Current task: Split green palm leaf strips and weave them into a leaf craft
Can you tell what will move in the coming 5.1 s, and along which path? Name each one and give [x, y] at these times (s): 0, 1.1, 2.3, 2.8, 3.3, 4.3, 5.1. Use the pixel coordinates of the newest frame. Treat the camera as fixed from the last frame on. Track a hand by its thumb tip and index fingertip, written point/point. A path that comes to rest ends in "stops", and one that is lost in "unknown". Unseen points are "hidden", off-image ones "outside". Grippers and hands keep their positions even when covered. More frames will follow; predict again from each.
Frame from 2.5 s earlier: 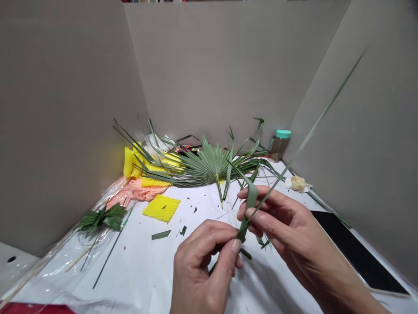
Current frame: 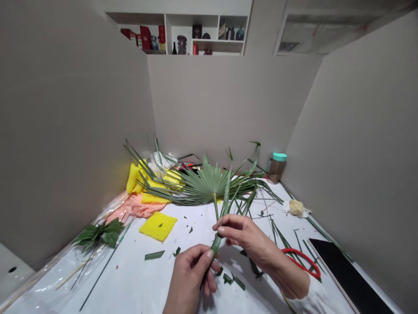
green palm leaf strip: [219, 235] [221, 237] [232, 229] [239, 226] [240, 231] [235, 245] [235, 248]
left hand: [219, 246]/[217, 258] [214, 260]/[216, 251] [230, 249]/[231, 262] [228, 254]/[233, 275] unknown
right hand: [216, 229]/[216, 232] [228, 227]/[221, 221] [236, 229]/[234, 222] [244, 227]/[239, 221] [238, 232]/[234, 231] [238, 241]/[232, 233] [240, 227]/[238, 221]

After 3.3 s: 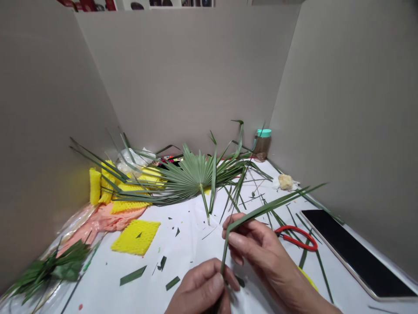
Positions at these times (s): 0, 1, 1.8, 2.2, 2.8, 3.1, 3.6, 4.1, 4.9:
green palm leaf strip: [229, 229] [227, 246] [227, 251] [228, 249] [221, 258] [223, 259] [226, 251] [227, 251] [203, 243]
right hand: [227, 233]/[223, 230] [229, 240]/[222, 230] [230, 222]/[228, 213] [226, 224]/[224, 217] [222, 243]/[216, 252] [229, 247]/[231, 258] [217, 209]/[223, 219] [231, 193]/[229, 200] [200, 306]/[190, 306]

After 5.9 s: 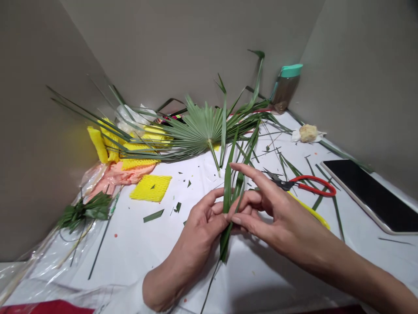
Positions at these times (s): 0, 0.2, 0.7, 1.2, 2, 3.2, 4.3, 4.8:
green palm leaf strip: [229, 202] [229, 200] [227, 198] [230, 195] [229, 195] [240, 200] [245, 202] [244, 203]
left hand: [244, 210]/[239, 191] [244, 212]/[236, 189] [243, 214]/[236, 185] [247, 219]/[242, 184] [241, 213]/[236, 181] [250, 217]/[242, 214] [237, 209]/[245, 217] [245, 219]/[255, 225]
right hand: [232, 213]/[226, 166] [232, 213]/[222, 168] [237, 210]/[234, 154] [239, 205]/[236, 152] [248, 202]/[257, 169] [237, 204]/[239, 208] [238, 200]/[242, 203] [240, 201]/[244, 204]

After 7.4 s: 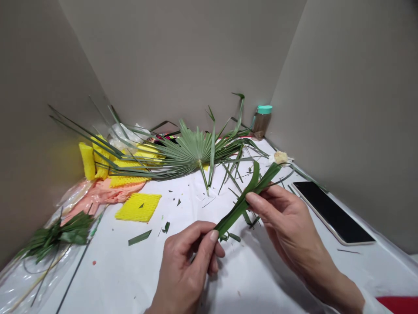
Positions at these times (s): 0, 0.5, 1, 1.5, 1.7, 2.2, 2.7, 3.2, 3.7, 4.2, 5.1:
green palm leaf strip: [244, 201] [246, 199] [244, 202] [240, 204] [239, 206] [238, 207] [239, 210] [238, 212] [231, 222] [230, 223] [253, 222]
left hand: [219, 228]/[224, 240] [228, 239]/[233, 256] [233, 236]/[231, 232] [223, 232]/[224, 230] [221, 239]/[222, 242] [225, 243]/[227, 233] [237, 254]/[227, 249] [238, 245]/[230, 225] [238, 254]/[225, 262] [236, 252]/[227, 261] [254, 239]/[252, 252]
right hand: [246, 195]/[242, 189] [246, 183]/[242, 180] [243, 190]/[238, 188] [241, 192]/[235, 192] [239, 196]/[233, 194] [236, 199]/[232, 196] [237, 203]/[237, 202] [237, 209]/[240, 203] [227, 228]/[232, 214] [228, 226]/[229, 217] [262, 229]/[266, 227]

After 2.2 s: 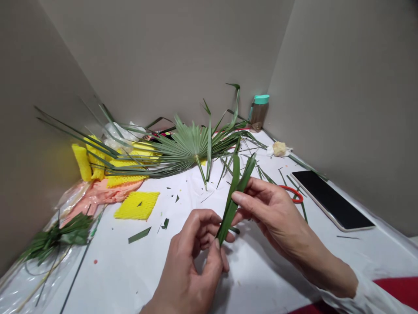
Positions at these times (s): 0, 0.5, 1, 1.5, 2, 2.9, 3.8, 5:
green palm leaf strip: [233, 201] [233, 203] [232, 206] [225, 216] [224, 217] [246, 214] [274, 219] [252, 229]
left hand: [220, 237]/[223, 227] [233, 247]/[222, 242] [232, 238]/[224, 219] [233, 247]/[221, 256] [230, 246]/[222, 255] [248, 232]/[246, 245] [267, 234]/[270, 228] [262, 234]/[261, 239]
right hand: [230, 193]/[226, 190] [230, 196]/[231, 195] [230, 202]/[233, 196] [220, 222]/[225, 207] [221, 220]/[222, 211] [254, 222]/[259, 219] [291, 229]/[311, 230] [281, 247]/[262, 234]

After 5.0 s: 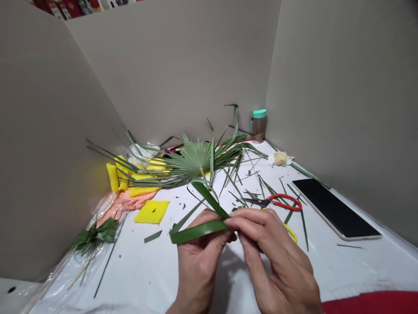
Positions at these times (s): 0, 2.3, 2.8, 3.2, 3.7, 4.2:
green palm leaf strip: [225, 222] [191, 222] [213, 236] [213, 234] [216, 236] [216, 238]
left hand: [233, 226]/[232, 229] [199, 225]/[190, 223] [216, 240]/[216, 245] [213, 233]/[217, 240] [215, 241]/[227, 236] [217, 241]/[224, 240]

